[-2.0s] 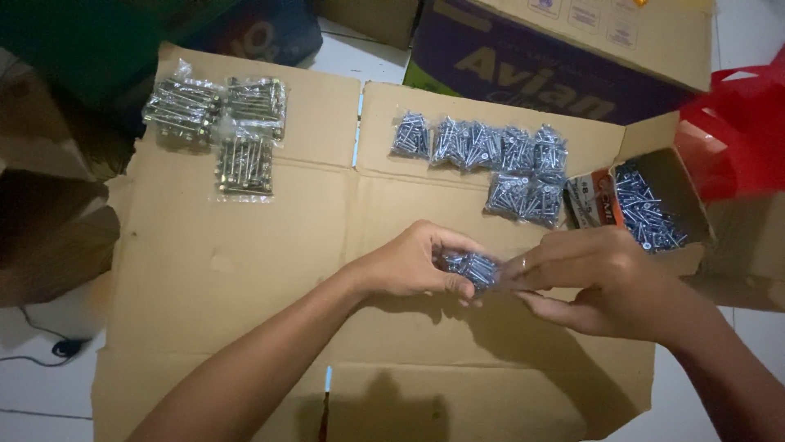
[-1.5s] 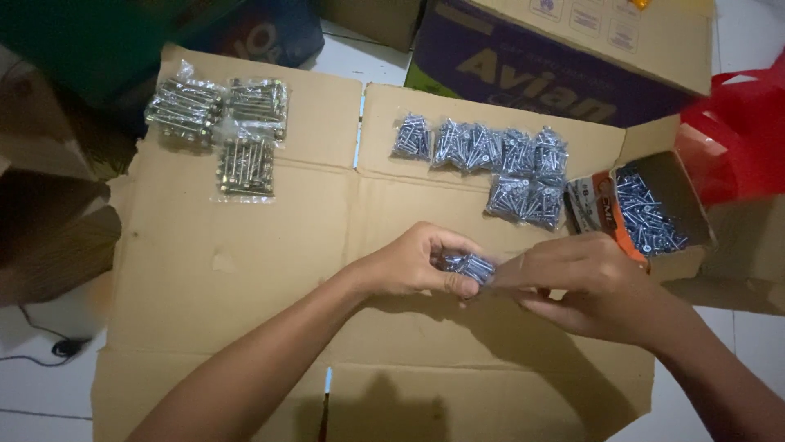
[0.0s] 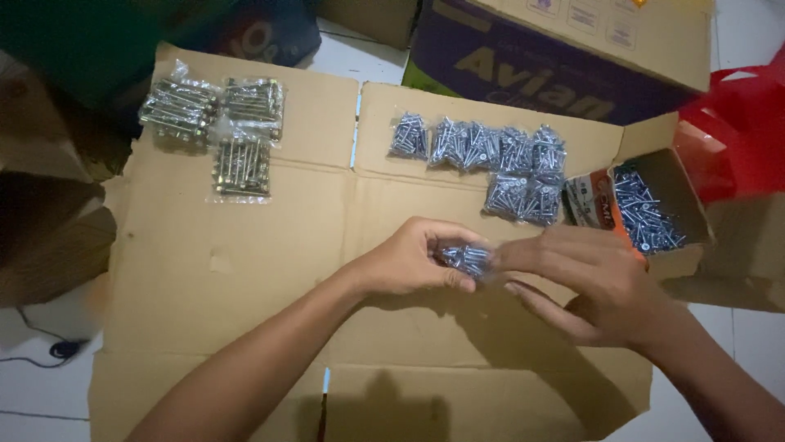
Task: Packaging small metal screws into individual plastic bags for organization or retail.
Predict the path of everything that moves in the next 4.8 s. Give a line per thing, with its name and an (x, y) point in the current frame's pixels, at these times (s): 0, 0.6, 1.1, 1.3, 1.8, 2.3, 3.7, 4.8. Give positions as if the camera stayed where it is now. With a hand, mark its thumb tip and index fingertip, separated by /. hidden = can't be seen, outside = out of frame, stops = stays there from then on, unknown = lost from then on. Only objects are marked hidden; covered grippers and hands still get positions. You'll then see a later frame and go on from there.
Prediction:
clear plastic bag filled with silver screws: (467, 259) (467, 252) (461, 240) (463, 240) (458, 230) (459, 228) (474, 272) (470, 273)
left hand: (469, 293)/(490, 252) (467, 283)/(488, 238) (469, 273)/(484, 226) (470, 274)/(485, 224) (475, 260)/(479, 212) (473, 257)/(479, 215) (473, 308)/(496, 267) (467, 306)/(491, 270)
right hand: (514, 289)/(497, 263) (569, 243)/(561, 238) (650, 239)/(637, 216) (646, 248)/(637, 225) (642, 244)/(630, 232) (642, 236)/(638, 230) (548, 292)/(522, 280) (532, 315)/(510, 302)

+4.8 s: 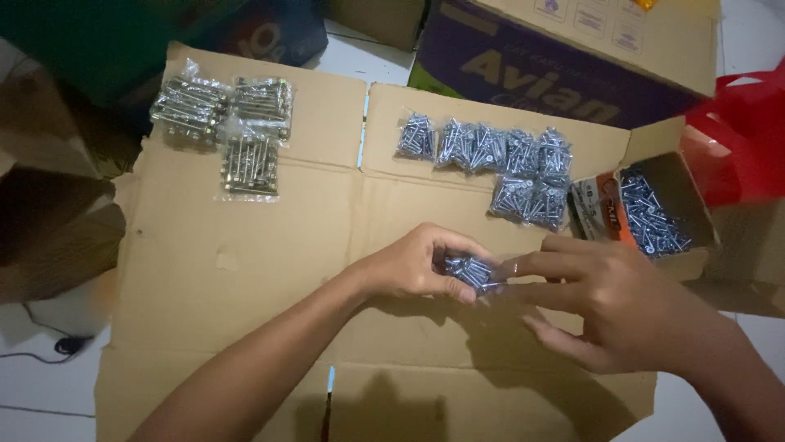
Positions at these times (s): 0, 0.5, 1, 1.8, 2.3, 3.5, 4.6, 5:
clear plastic bag filled with silver screws: (473, 273) (473, 273) (474, 274) (466, 242) (459, 231) (476, 249) (445, 228) (464, 204)
left hand: (471, 306)/(494, 270) (469, 307)/(493, 268) (472, 309)/(495, 272) (489, 271)/(491, 226) (481, 238)/(477, 221) (488, 274)/(481, 226) (466, 216)/(449, 183) (485, 223)/(444, 181)
right hand: (536, 314)/(513, 302) (526, 304)/(510, 291) (521, 305)/(500, 293) (493, 255)/(502, 255) (475, 251)/(484, 238) (484, 218)/(487, 221) (516, 313)/(500, 296) (520, 340)/(508, 321)

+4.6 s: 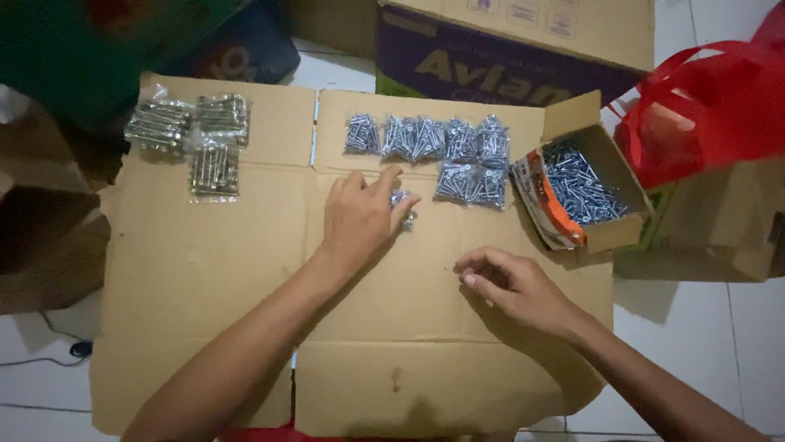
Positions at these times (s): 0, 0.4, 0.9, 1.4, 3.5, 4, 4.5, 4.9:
clear plastic bag filled with silver screws: (402, 209) (416, 185) (409, 160) stops
empty clear plastic bag: hidden hidden hidden hidden (142, 265) (452, 231) (457, 239) (451, 233)
left hand: (416, 195)/(400, 167) (434, 199)/(394, 165) (385, 293)/(366, 243) outside/(259, 431) (161, 308)/(162, 317) (432, 257)/(432, 214) (436, 255)/(438, 223) (423, 237)/(422, 216)
right hand: (471, 281)/(459, 268) (475, 304)/(466, 288) (495, 351)/(488, 323) (528, 390)/(505, 352) (576, 420)/(594, 401) (470, 222)/(476, 201) (480, 223)/(471, 223) (495, 217)/(489, 224)

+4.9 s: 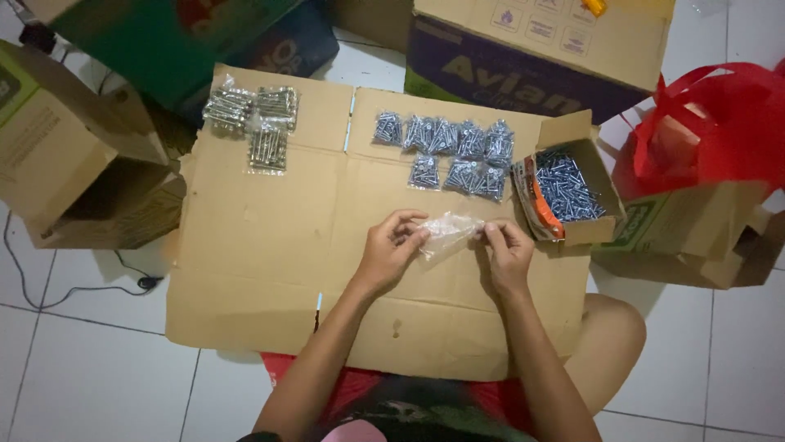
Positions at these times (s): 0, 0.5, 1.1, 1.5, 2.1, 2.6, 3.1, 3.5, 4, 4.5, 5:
empty clear plastic bag: (448, 233) (453, 240) (431, 245) (442, 247) (448, 239) (447, 247) (447, 255) (444, 258) (446, 256) (472, 235) (483, 216)
left hand: (424, 235)/(426, 218) (431, 242)/(433, 226) (429, 245)/(429, 220) (428, 237)/(426, 222) (422, 234)/(420, 217) (419, 233)/(426, 222) (416, 237)/(427, 227) (419, 240)/(429, 231) (419, 241)/(429, 232) (459, 206)/(479, 195) (470, 189)/(490, 193)
right hand: (487, 223)/(481, 229) (482, 223)/(479, 226) (443, 276)/(441, 224) (465, 239)/(478, 228) (478, 233)/(479, 236) (460, 255)/(470, 248) (470, 266)/(480, 262) (464, 274)/(465, 263) (477, 268)/(473, 271) (494, 255)/(486, 258) (489, 240)/(484, 231)

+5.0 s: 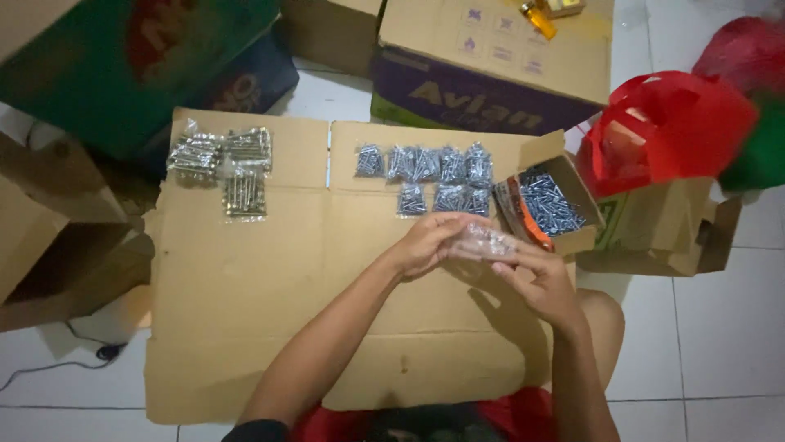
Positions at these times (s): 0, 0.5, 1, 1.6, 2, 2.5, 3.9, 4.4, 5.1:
empty clear plastic bag: (482, 243) (480, 234) (438, 171) (432, 160) (436, 162) (431, 159) (401, 144) (418, 136) (422, 139)
left hand: (465, 216)/(484, 217) (460, 203)/(480, 202) (410, 168)/(422, 146) (428, 187)/(421, 141) (427, 190)/(424, 142) (409, 179)/(417, 138) (390, 162)/(388, 117) (404, 161)/(406, 130) (406, 165)/(409, 131)
right hand: (492, 268)/(486, 260) (521, 249)/(516, 243) (528, 196)/(532, 189) (536, 203)/(534, 188) (538, 197)/(537, 192) (549, 212)/(547, 204) (432, 153)/(424, 134) (455, 135)/(445, 121) (535, 208)/(539, 198)

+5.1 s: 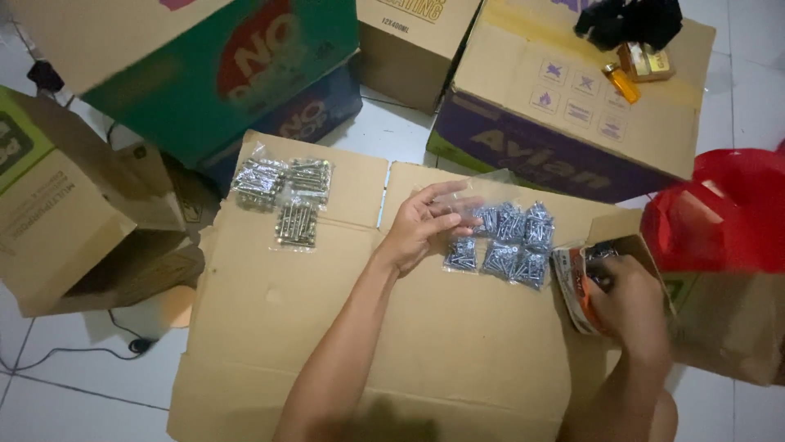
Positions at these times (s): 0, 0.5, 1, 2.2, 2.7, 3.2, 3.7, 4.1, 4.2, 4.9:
empty clear plastic bag: (476, 196) (477, 195) (482, 198) (484, 202) (477, 203) (480, 204) (484, 213) (486, 218) (486, 215) (486, 200)
left hand: (456, 220)/(463, 185) (458, 223)/(463, 185) (462, 225)/(469, 187) (467, 230)/(475, 196) (469, 224)/(478, 205) (466, 224)/(475, 207) (473, 231)/(485, 207) (467, 221)/(484, 206) (462, 214)/(481, 208) (464, 224)/(475, 192)
right hand: (586, 281)/(591, 269) (596, 282)/(596, 276) (625, 276)/(635, 266) (518, 207)/(516, 185) (503, 205)/(504, 189) (497, 227)/(492, 207) (493, 226)/(478, 217) (501, 231)/(481, 217) (493, 225)/(485, 221) (589, 259)/(590, 248)

